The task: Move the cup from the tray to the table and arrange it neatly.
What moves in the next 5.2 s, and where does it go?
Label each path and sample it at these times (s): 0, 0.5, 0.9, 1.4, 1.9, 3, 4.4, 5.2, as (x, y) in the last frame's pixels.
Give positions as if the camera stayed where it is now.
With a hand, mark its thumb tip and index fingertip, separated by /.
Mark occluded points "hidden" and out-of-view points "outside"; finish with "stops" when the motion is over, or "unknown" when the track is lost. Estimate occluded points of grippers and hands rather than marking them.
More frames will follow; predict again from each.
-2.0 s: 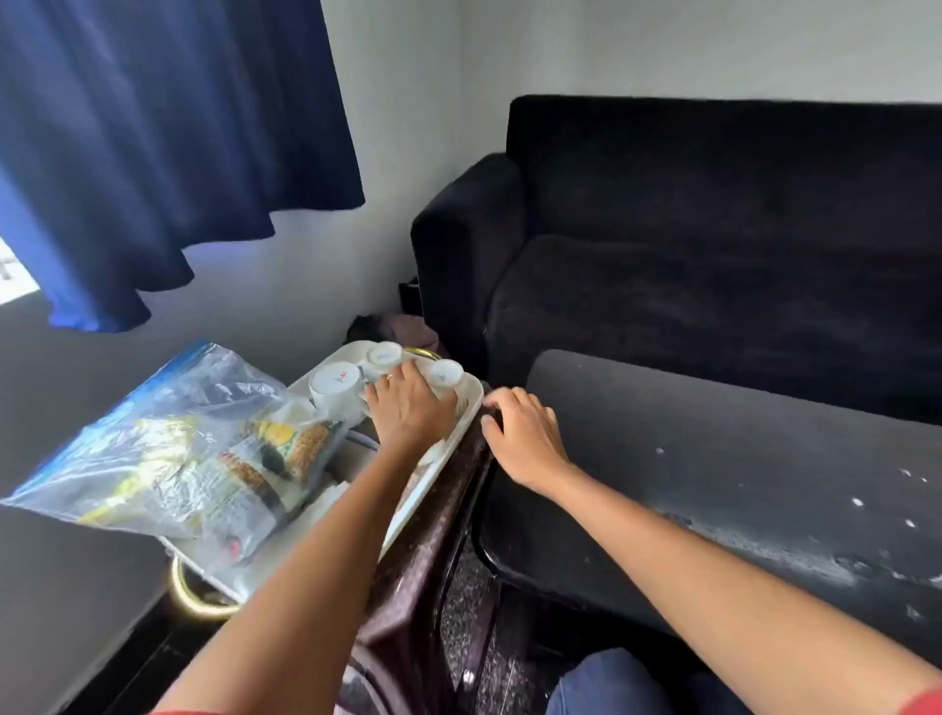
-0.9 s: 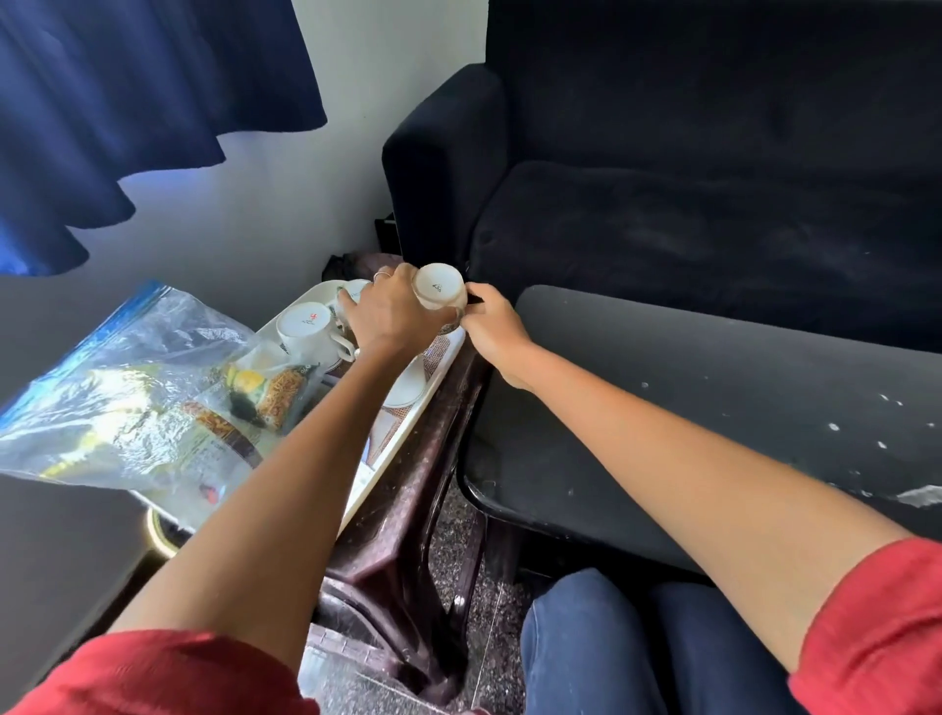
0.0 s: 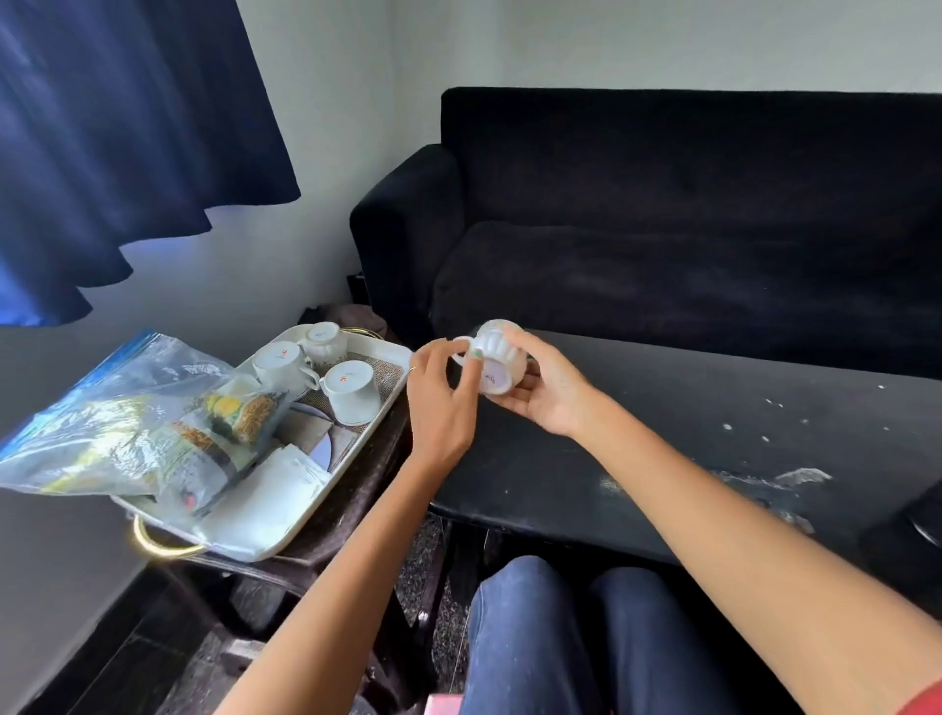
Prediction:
patterned white teacup: (497, 357) (520, 391) (546, 414) (563, 436) (569, 430) (562, 439) stops
patterned white teacup: (325, 343) (325, 343) (325, 343) (325, 343) (325, 343) (325, 343) (330, 331) (406, 291)
left hand: (474, 354)/(467, 342) (518, 382)/(514, 378) (544, 439)/(541, 394) (558, 458)/(552, 419) (559, 440)/(558, 424) (472, 402)/(452, 366) (345, 344)/(308, 328) (412, 284)/(424, 319)
right hand: (498, 336)/(493, 349) (522, 392)/(509, 370) (542, 447)/(548, 393) (554, 470)/(557, 417) (561, 458)/(566, 410) (483, 406)/(480, 375) (349, 354)/(333, 351) (424, 308)/(417, 318)

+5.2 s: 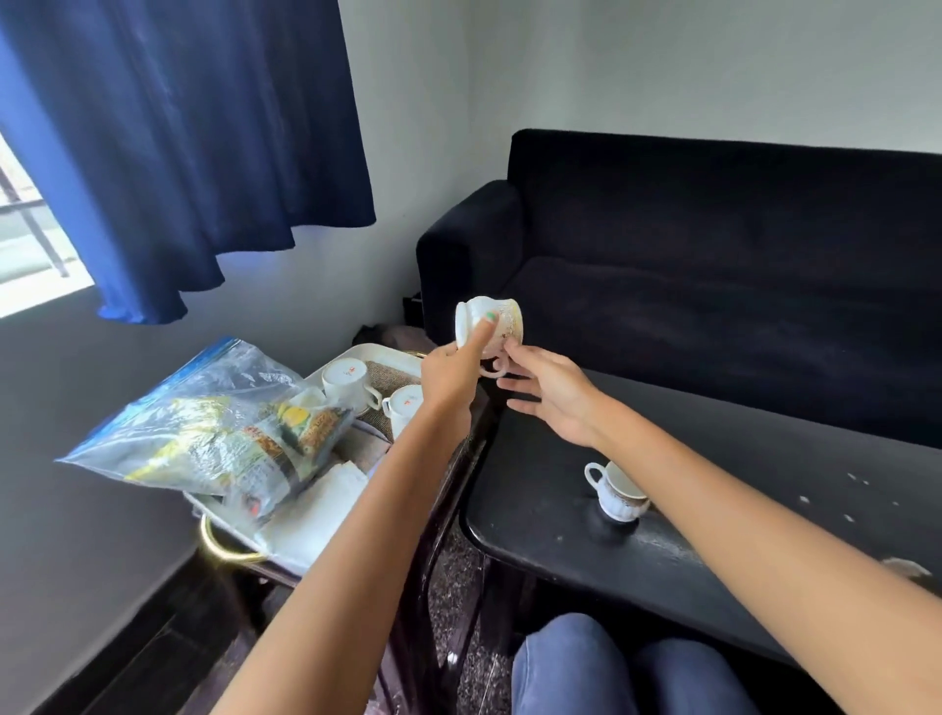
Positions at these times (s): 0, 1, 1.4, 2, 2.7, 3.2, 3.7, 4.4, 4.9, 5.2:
patterned white teacup: (623, 494) (623, 494) (623, 494) (633, 487) stops
patterned white teacup: (489, 326) (565, 425) (673, 478) (704, 509) (693, 500) stops
plain white mug: (408, 408) (408, 408) (408, 408) (408, 408) (408, 408) (408, 408) (408, 408) (414, 411) (454, 373) (495, 375)
left hand: (497, 319)/(501, 354) (581, 458)/(554, 407) (686, 516)/(646, 456) (643, 502)/(611, 446) (649, 503)/(621, 441) (571, 461)/(535, 395) (459, 432)/(407, 397) (441, 434)/(409, 414) (461, 405)/(437, 375) (457, 389)/(468, 380)
right hand: (504, 343)/(493, 352) (562, 447)/(569, 390) (666, 511)/(662, 456) (696, 530)/(696, 490) (683, 521)/(696, 466) (605, 450)/(610, 411) (463, 437)/(469, 404) (403, 431)/(432, 407) (430, 381)/(470, 370) (473, 385)/(518, 368)

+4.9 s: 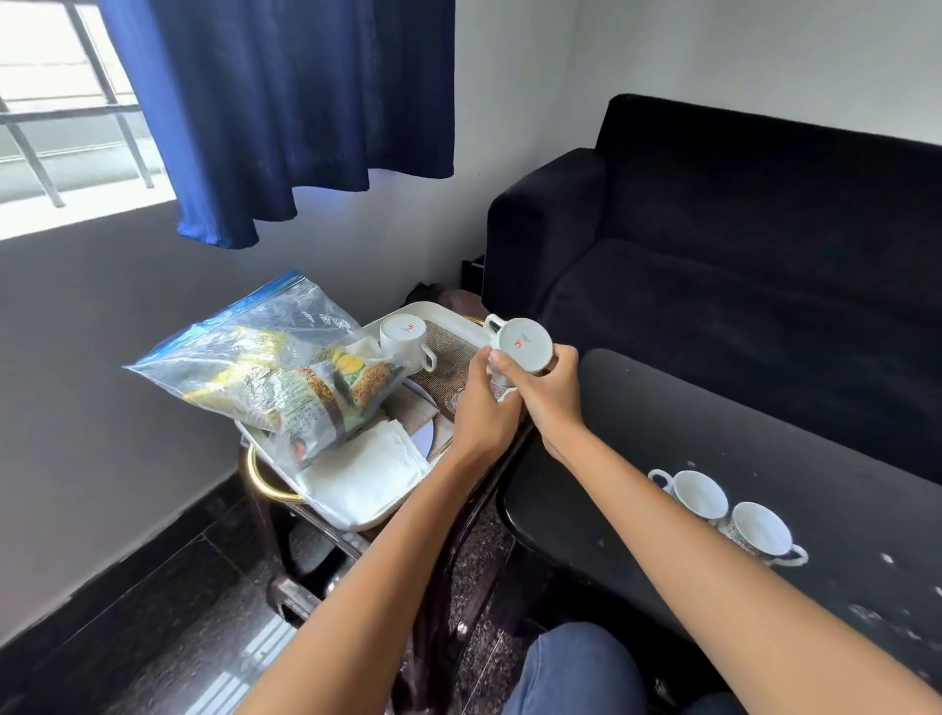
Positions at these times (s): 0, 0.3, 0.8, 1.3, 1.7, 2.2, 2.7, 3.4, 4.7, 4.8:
plain white mug: (521, 349) (570, 360) (597, 426) (661, 484) (691, 553) (687, 553) (694, 542) (692, 551) stops
plain white mug: (405, 343) (405, 343) (405, 343) (405, 343) (405, 343) (405, 343) (405, 343) (405, 343) (432, 334) (447, 333)
left hand: (523, 385)/(501, 347) (523, 368)/(537, 359) (605, 407)/(589, 415) (661, 495)/(648, 427) (684, 577)/(686, 538) (671, 565)/(690, 514) (668, 561)/(684, 495) (563, 445)/(561, 391) (440, 352)/(405, 311) (458, 352)/(421, 311)
right hand: (494, 354)/(537, 349) (543, 366)/(594, 357) (580, 470)/(609, 411) (659, 474)/(643, 446) (669, 585)/(693, 523) (654, 581)/(691, 530) (659, 568)/(695, 518) (572, 437)/(586, 399) (445, 364)/(448, 366) (465, 364)/(468, 365)

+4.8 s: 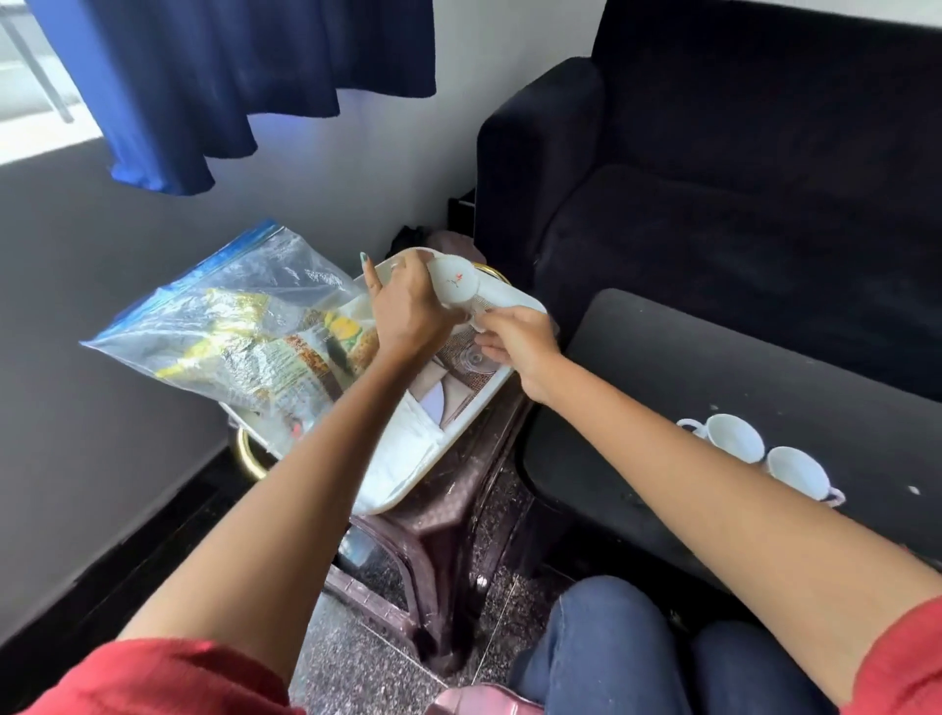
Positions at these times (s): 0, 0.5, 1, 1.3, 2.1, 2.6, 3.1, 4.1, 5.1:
patterned white teacup: (732, 441) (732, 441) (732, 441) (732, 441) (732, 441) (732, 441) (732, 441) (732, 440) (733, 410)
plain white mug: (453, 284) (638, 326) (755, 357) (829, 419) (814, 545) (786, 546) stops
left hand: (467, 306)/(420, 261) (674, 354)/(625, 288) (770, 324)/(703, 343) (869, 407)/(849, 402) (824, 570)/(802, 489) (796, 564)/(782, 491) (802, 550)/(784, 480) (719, 446)/(711, 407) (715, 410)/(721, 373)
right hand: (476, 320)/(479, 319) (680, 304)/(618, 346) (777, 342)/(744, 346) (847, 440)/(813, 367) (818, 584)/(826, 499) (781, 576)/(797, 512) (774, 567)/(807, 496) (733, 454)/(747, 415) (739, 416)/(751, 383)

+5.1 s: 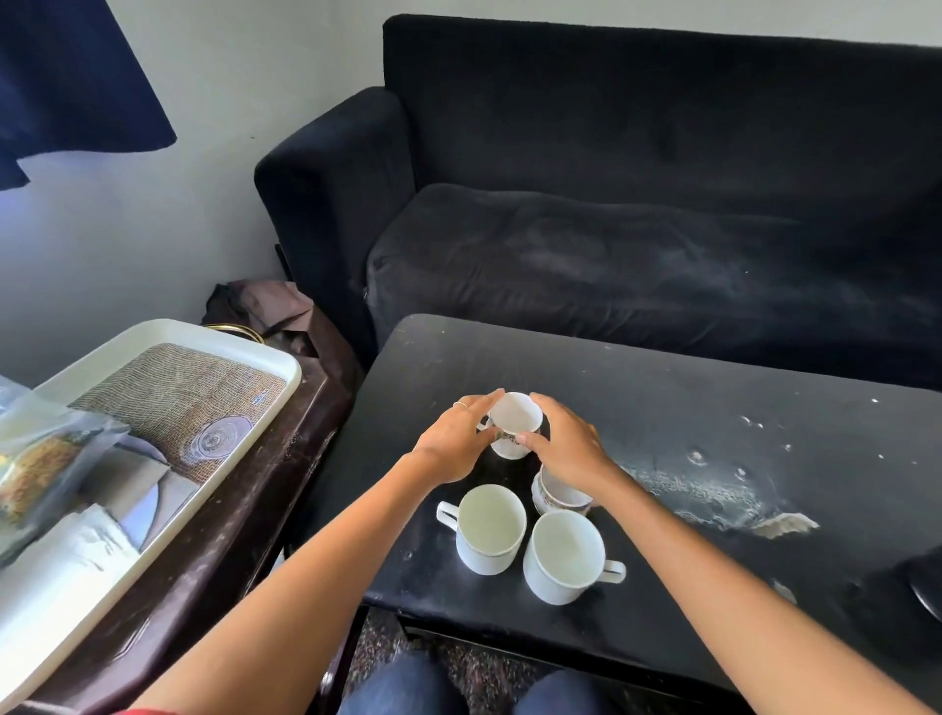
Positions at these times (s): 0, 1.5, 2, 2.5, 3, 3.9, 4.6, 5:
patterned white teacup: (514, 423) (523, 349) stops
patterned white teacup: (559, 491) (559, 491) (559, 491) (569, 482) (580, 465) (579, 379) (572, 362) (572, 360)
left hand: (497, 427)/(502, 385) (508, 367)/(473, 345) (533, 447)/(524, 438) (542, 484)/(533, 507) (553, 466)/(562, 479) (528, 399)/(483, 369) (533, 371)/(489, 339) (532, 373)/(486, 337)
right hand: (518, 429)/(531, 389) (537, 361)/(557, 348) (584, 449)/(580, 438) (591, 502)/(584, 476) (581, 486)/(581, 456) (577, 384)/(589, 367) (565, 386)/(584, 361) (565, 381)/(585, 358)

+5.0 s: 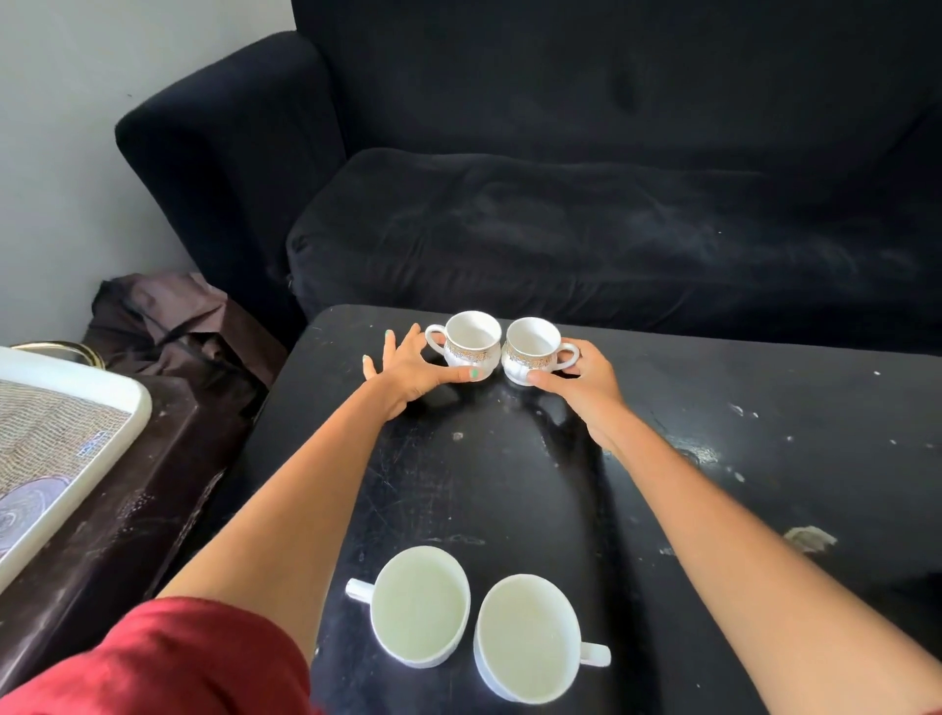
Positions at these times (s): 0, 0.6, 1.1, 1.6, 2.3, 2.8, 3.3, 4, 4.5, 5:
plain white mug: (419, 606) (419, 606) (419, 606) (426, 597) (428, 556) (442, 477) (460, 420) stops
plain white mug: (527, 638) (527, 638) (527, 638) (527, 638) (527, 638) (527, 638) (527, 638) (527, 638) (523, 618) (537, 524)
left hand: (482, 370)/(426, 327) (445, 413)/(402, 375) (420, 523)/(409, 460) (409, 652)/(394, 535) (413, 575)/(391, 486) (422, 487)/(412, 418) (440, 427)/(431, 368) (450, 538)/(418, 469) (514, 707)/(478, 576) (553, 658)/(487, 530)
right hand: (523, 378)/(547, 346) (546, 434)/(573, 403) (487, 541)/(498, 480) (402, 685)/(439, 530) (408, 594)/(440, 497) (428, 500)/(457, 426) (450, 437)/(466, 383) (503, 529)/(518, 475) outside/(531, 578) (534, 562)/(566, 471)

